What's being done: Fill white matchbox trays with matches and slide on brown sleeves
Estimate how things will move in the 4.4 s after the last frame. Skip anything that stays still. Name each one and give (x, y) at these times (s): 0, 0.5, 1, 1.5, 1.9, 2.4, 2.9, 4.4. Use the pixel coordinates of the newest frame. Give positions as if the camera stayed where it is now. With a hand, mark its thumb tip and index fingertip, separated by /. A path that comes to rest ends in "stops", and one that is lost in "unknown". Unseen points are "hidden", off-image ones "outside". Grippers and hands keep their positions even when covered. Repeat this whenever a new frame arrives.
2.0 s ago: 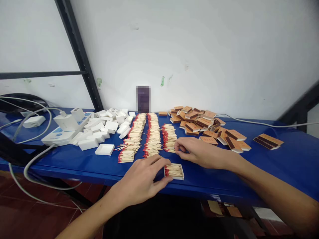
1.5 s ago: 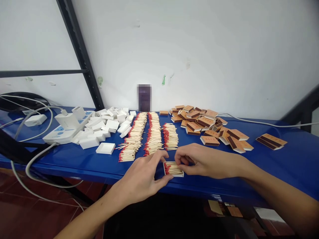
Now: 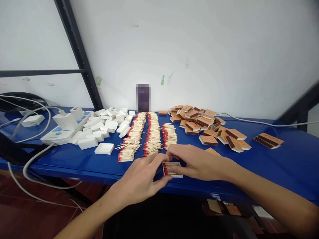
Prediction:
brown matchbox sleeve: (213, 153) (213, 153) (209, 157) (191, 172) (181, 173) (181, 173) (180, 175) (272, 133)
left hand: (169, 177)/(169, 164) (169, 177)/(169, 164) (170, 177)/(170, 170) (171, 177)/(173, 161) (172, 183)/(173, 162) (173, 186)/(164, 173) (170, 180)/(169, 181) (168, 177)/(172, 175)
right hand: (167, 169)/(176, 167) (172, 160)/(177, 162) (219, 168)/(203, 154) (190, 180)/(184, 170) (182, 185)/(176, 171) (183, 181)/(177, 170) (181, 187)/(177, 174) (261, 133)/(256, 133)

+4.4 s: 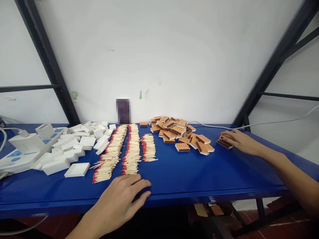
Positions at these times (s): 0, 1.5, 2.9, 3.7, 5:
brown matchbox sleeve: (182, 147) (180, 156) (178, 152) stops
white matchbox tray: (77, 170) (77, 170) hidden (138, 197) (132, 191)
red-tipped match: hidden hidden (129, 178) (148, 176) (131, 199)
left hand: (147, 192)/(152, 188) (126, 198)/(143, 189) unknown
right hand: (222, 138)/(219, 138) (182, 161)/(174, 158) (136, 179)/(136, 181) (156, 177)/(156, 178) (152, 171)/(156, 174)

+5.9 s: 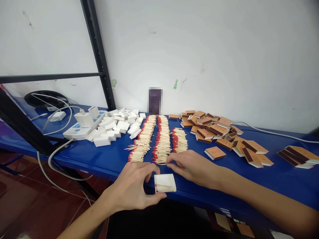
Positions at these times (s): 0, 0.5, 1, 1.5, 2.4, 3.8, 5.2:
red-tipped match: (162, 164) (165, 164) (164, 184) hidden hidden hidden hidden
small bunch of red-tipped matches: hidden hidden hidden hidden (165, 169) (170, 174) hidden
right hand: (169, 164)/(168, 167) (172, 166)/(172, 168) (172, 168)/(171, 170) (167, 166)/(164, 165) (171, 170)/(171, 169) (170, 173)/(170, 176) (172, 167)/(174, 170)

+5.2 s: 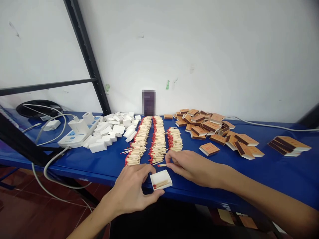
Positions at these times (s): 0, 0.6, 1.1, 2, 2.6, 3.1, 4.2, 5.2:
red-tipped match: (162, 165) (160, 185) hidden hidden hidden hidden hidden hidden
small bunch of red-tipped matches: hidden hidden (158, 166) (161, 165) (160, 166) (161, 166) (162, 165) (162, 180)
right hand: (168, 167)/(171, 170) (163, 165)/(157, 166) (163, 166)/(158, 167) (163, 166)/(161, 168) (164, 167)/(164, 167) (164, 167)/(166, 169) (169, 166)/(170, 169) (167, 180)/(167, 182)

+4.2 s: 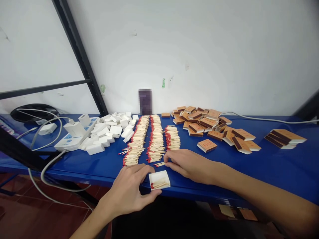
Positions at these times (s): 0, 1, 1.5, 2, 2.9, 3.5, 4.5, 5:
small bunch of red-tipped matches: (160, 164) (160, 179) hidden hidden hidden hidden hidden hidden
small bunch of red-tipped matches: hidden hidden hidden hidden (155, 164) (159, 166) (158, 175) hidden
left hand: (157, 188)/(155, 177) (161, 189)/(154, 178) (159, 186)/(154, 177) (155, 189)/(153, 177) (157, 192)/(155, 179) (158, 191)/(155, 179) (157, 184)/(154, 173) (158, 194)/(154, 181)
right hand: (167, 164)/(168, 167) (165, 179)/(165, 181) (166, 183)/(162, 185) (166, 165)/(163, 167) (160, 163)/(158, 164) (166, 164)/(167, 168) (165, 165)/(160, 166) (164, 164)/(166, 168)

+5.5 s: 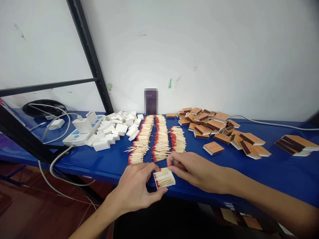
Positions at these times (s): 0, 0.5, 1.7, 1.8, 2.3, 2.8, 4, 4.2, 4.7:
right hand: (170, 168)/(172, 171) (166, 160)/(165, 159) (167, 161)/(166, 163) (166, 162)/(166, 164) (168, 164)/(169, 166) (171, 166)/(173, 168) (166, 162)/(164, 164) (167, 162)/(166, 165) (168, 163)/(167, 166)

